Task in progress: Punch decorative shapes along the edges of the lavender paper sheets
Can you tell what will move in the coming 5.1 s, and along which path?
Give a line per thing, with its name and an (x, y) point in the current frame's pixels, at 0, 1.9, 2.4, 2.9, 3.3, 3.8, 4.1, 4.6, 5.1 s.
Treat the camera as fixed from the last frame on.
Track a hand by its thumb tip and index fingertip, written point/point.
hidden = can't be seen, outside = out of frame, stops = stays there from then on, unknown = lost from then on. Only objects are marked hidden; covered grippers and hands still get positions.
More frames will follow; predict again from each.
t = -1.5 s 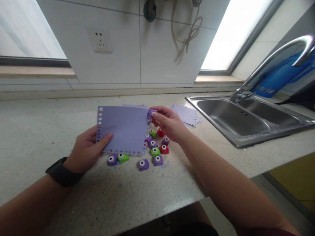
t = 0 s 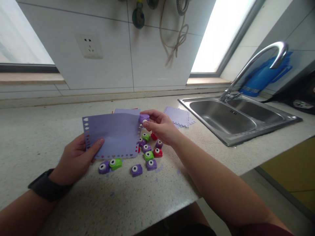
lavender paper sheet with punched edges: (112, 136) (115, 139) (114, 135) (113, 133) (111, 132) (113, 135) (118, 142) (122, 152) (120, 135)
purple craft punch: (144, 119) (149, 123) (153, 113) (148, 118) (148, 123) (151, 127) hidden hidden hidden
left hand: (105, 142)/(104, 137) (106, 143)/(107, 138) (105, 140)/(105, 133) (103, 137)/(104, 130) (102, 136)/(101, 129) (100, 135)/(101, 130) (104, 138)/(105, 131) (110, 143)/(110, 135) (98, 136)/(104, 137)
right hand: (142, 124)/(142, 114) (143, 133)/(150, 121) (151, 115)/(152, 112) (146, 117)/(145, 116) (145, 125)/(146, 124) (144, 130)/(148, 134) (144, 120)/(142, 125) (136, 134)/(138, 134) (139, 124)/(142, 125)

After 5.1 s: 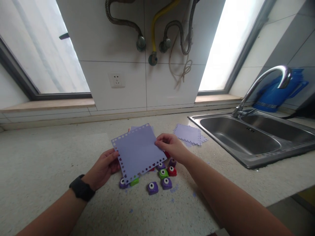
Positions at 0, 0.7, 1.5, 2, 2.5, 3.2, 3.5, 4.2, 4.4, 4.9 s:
lavender paper sheet with punched edges: (138, 152) (140, 132) (129, 140) (122, 136) (118, 135) stops
left hand: (122, 152)/(124, 153) (131, 157)/(135, 156) (134, 159)/(131, 174) (130, 154)/(127, 169) (128, 152)/(127, 168) (129, 152)/(127, 169) (128, 152)/(128, 169) (127, 150)/(128, 167) stops
right hand: (154, 143)/(157, 144) (152, 143)/(153, 140) (145, 148)/(148, 148) (151, 157)/(155, 159) (168, 188)/(163, 175) (162, 151)/(161, 148) (161, 152)/(158, 147) (152, 158)/(151, 155) (141, 164)/(141, 159) (149, 171)/(149, 164)

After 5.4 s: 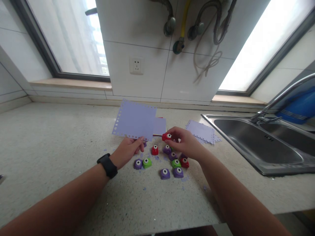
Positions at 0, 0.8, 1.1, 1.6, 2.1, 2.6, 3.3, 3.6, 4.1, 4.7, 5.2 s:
lavender paper sheet with punched edges: (135, 120) (137, 119) (133, 121) (125, 123) (123, 125) (123, 127) (131, 121) (134, 122) (134, 122) (137, 122) (137, 122)
red craft punch: (167, 137) (164, 134) (164, 138) (161, 144) (161, 145) (161, 145) (159, 142) (160, 142) (160, 141) (158, 145) (158, 145)
left hand: (145, 136)/(143, 151) (146, 140)/(142, 154) (146, 140)/(142, 154) (144, 138)/(142, 153) (144, 139)/(141, 154) (145, 140)/(141, 154) (146, 143)/(140, 158) (146, 142)/(140, 158) (147, 143)/(140, 160) (149, 146)/(140, 162) (148, 145)/(139, 162)
right hand: (166, 141)/(166, 138) (162, 140)/(165, 131) (161, 145)/(165, 136) (158, 150)/(162, 143) (157, 151)/(161, 144) (156, 152)/(161, 143) (158, 146)/(159, 140) (158, 143)/(158, 141) (158, 143)/(158, 139) (158, 146)/(157, 142) (158, 145)/(157, 144)

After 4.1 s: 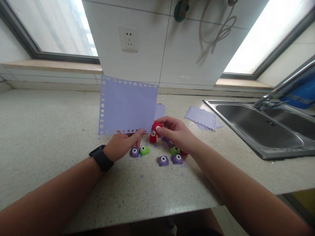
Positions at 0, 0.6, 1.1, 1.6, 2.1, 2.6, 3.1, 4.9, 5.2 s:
lavender paper sheet with punched edges: (128, 107) (132, 107) (131, 107) (131, 107) (130, 107) (131, 107) (132, 106) (126, 109) (121, 118)
red craft punch: (157, 127) (156, 131) (155, 131) (156, 131) (156, 132) (155, 133) (155, 134) (157, 135) (159, 135)
left hand: (143, 130)/(136, 148) (146, 133)/(137, 150) (145, 132)/(136, 150) (145, 132)/(136, 150) (145, 131)/(135, 150) (145, 132)/(135, 151) (145, 133)/(136, 151) (148, 134)/(139, 146) (148, 135)/(139, 146)
right hand: (156, 130)/(155, 125) (155, 132)/(154, 129) (155, 132)/(154, 130) (155, 132)/(154, 131) (155, 133)/(154, 131) (155, 135)/(154, 131) (154, 135)/(154, 133) (154, 139)/(154, 133) (155, 144)/(156, 135)

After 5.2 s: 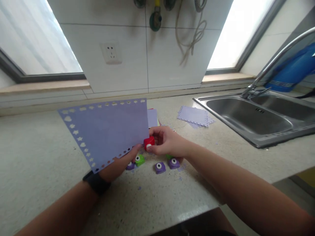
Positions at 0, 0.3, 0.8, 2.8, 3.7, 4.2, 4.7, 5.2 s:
lavender paper sheet with punched edges: (109, 132) (108, 135) (106, 135) (106, 133) (125, 122) (136, 116) (139, 119) (141, 124)
red craft punch: (149, 143) (151, 146) (151, 148) (152, 140) (158, 126) (156, 131) (154, 134) (153, 137)
left hand: (139, 144)/(132, 157) (140, 146)/(133, 156) (141, 148)/(136, 156) (134, 140)/(130, 139) unknown
right hand: (145, 153)/(147, 143) (147, 156)/(150, 145) (147, 158)/(152, 147) (147, 144)/(151, 139) (155, 129)/(154, 127) (153, 133)/(152, 131) (153, 136)/(153, 138) (162, 120)/(158, 128)

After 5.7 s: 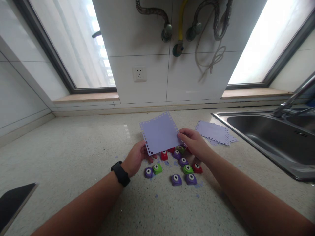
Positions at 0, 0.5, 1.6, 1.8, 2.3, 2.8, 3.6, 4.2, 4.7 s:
lavender paper sheet with punched edges: (160, 134) (159, 133) (151, 128) (150, 127) (147, 124) (143, 127) (144, 128) (146, 126) (147, 126)
purple craft punch: (177, 155) (177, 155) (177, 154) (176, 150) (181, 134) (179, 131) (172, 143) (170, 146) (168, 144)
left hand: (148, 140)/(156, 146) (153, 144)/(155, 149) (147, 138)/(147, 145) (147, 139)/(148, 146) (151, 140)/(150, 144) (153, 143)/(153, 150) (155, 145)/(155, 151) (155, 146)/(153, 154) (157, 147)/(154, 154)
right hand: (177, 134)/(177, 138) (178, 133)/(176, 136) (176, 155)/(177, 152) (175, 150)/(175, 149) (182, 129)/(184, 130) (181, 131)/(182, 128) (172, 147)/(171, 140) (168, 152)/(172, 143) (167, 149)/(171, 142)

